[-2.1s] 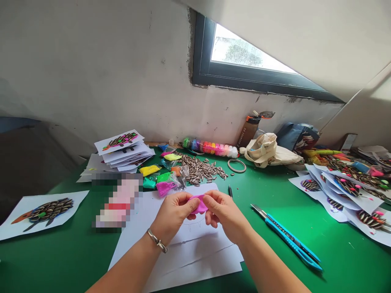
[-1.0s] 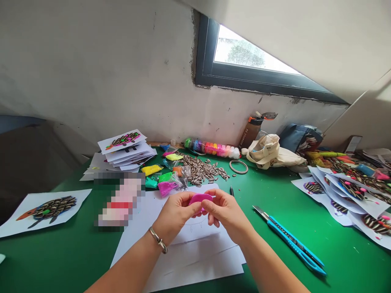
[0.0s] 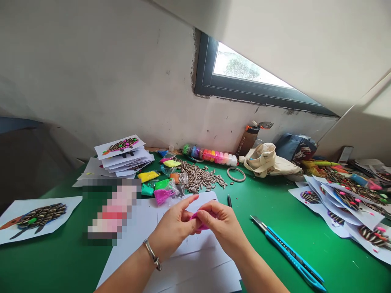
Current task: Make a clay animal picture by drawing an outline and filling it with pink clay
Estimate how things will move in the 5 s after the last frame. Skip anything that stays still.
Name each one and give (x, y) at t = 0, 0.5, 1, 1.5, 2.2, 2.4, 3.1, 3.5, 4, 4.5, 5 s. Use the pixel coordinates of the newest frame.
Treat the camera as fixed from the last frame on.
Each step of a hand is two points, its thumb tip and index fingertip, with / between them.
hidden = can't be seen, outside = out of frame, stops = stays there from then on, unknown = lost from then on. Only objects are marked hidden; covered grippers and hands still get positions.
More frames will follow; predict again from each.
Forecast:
flattened piece of pink clay: (200, 221) (204, 214) (201, 211) (200, 216) (204, 227) (201, 219) (202, 208) (201, 207) (192, 221) (185, 221) (184, 224)
left hand: (208, 218)/(199, 196) (204, 210)/(202, 217) (204, 210)/(201, 211) (203, 209)/(198, 220) (203, 211)/(197, 225) (200, 204)/(199, 221) (201, 206)/(202, 208) (198, 203)/(201, 205) (175, 208)/(177, 201) (172, 222)/(181, 220) (172, 224)/(181, 226)
right hand: (200, 210)/(200, 213) (201, 208)/(201, 208) (202, 209)/(198, 211) (200, 211)/(197, 215) (203, 208)/(202, 216) (204, 207)/(200, 205) (203, 212)/(202, 203) (208, 206)/(204, 194) (197, 212)/(193, 220) (189, 214)/(187, 222) (191, 217)/(190, 227)

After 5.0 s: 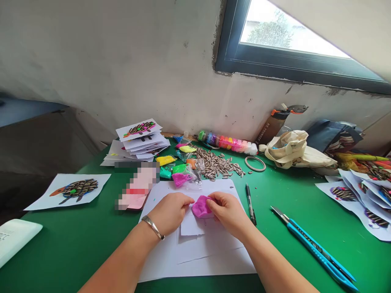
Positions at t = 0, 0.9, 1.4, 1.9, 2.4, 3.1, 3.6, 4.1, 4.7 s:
left hand: (190, 206)/(198, 208) (190, 210)/(194, 219) (191, 210)/(194, 218) (191, 210)/(193, 218) (191, 210)/(193, 219) stops
right hand: (208, 201)/(207, 210) (220, 204)/(218, 208) (227, 202)/(225, 207) (227, 201)/(224, 205) (234, 217)/(218, 208) (234, 215)/(217, 204) (235, 217)/(215, 201) (234, 217)/(213, 203) (230, 214)/(210, 201)

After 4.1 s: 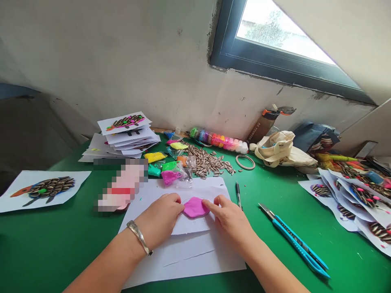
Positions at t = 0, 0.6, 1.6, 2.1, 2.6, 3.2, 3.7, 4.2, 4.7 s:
right hand: (223, 215)/(202, 202) (219, 212)/(200, 200) (223, 221)/(203, 212) (225, 220)/(207, 212) (223, 218)/(208, 209) (211, 214)/(207, 208) (209, 213)/(206, 202) (206, 213)/(203, 204) (203, 212)/(200, 203)

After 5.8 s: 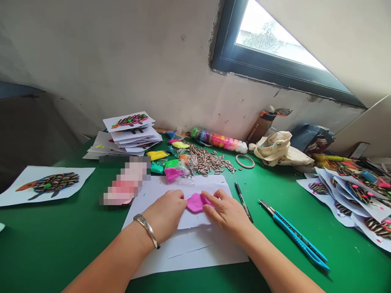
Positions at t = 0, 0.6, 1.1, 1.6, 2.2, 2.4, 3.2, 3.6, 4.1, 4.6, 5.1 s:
right hand: (204, 206)/(200, 195) (202, 207)/(200, 195) (201, 207)/(202, 200) (205, 205)/(202, 198) (203, 205)/(202, 198) (205, 205)/(203, 197) (205, 206)/(202, 199) (216, 218)/(207, 205) (215, 226)/(206, 208) (216, 231)/(208, 213) (210, 233)/(202, 212)

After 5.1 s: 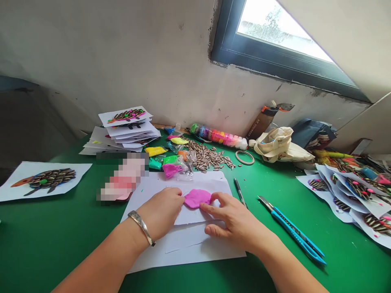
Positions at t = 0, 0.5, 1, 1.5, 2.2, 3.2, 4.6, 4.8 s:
left hand: (180, 206)/(180, 214) (180, 206)/(179, 214) (179, 206)/(179, 215) (179, 207)/(178, 216) (177, 207)/(176, 216) (177, 208)/(173, 218) stops
right hand: (207, 230)/(199, 209) (209, 226)/(201, 209) (205, 227)/(197, 213) (200, 228)/(193, 210) (190, 231)/(186, 204) (187, 228)/(183, 205) (184, 218)/(187, 196) (184, 220)/(188, 199)

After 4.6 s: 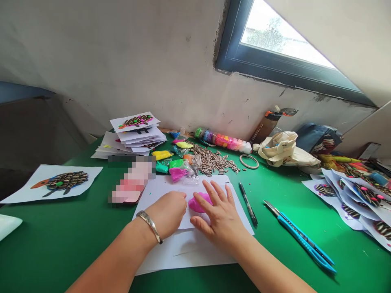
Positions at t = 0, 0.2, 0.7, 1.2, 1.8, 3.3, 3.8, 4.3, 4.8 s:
left hand: (182, 209)/(178, 221) (184, 209)/(181, 220) (185, 208)/(179, 221) (186, 208)/(182, 219) (188, 210)/(186, 216) (187, 210)/(185, 218) (193, 205)/(192, 207) (197, 212)/(197, 203) (202, 219)/(203, 196)
right hand: (193, 219)/(194, 198) (192, 221)/(195, 201) (190, 219)/(192, 203) (191, 216)/(191, 201) (198, 208)/(199, 194) (194, 215)/(194, 198) (197, 213)/(197, 194) (214, 226)/(212, 198) (211, 227)/(208, 199)

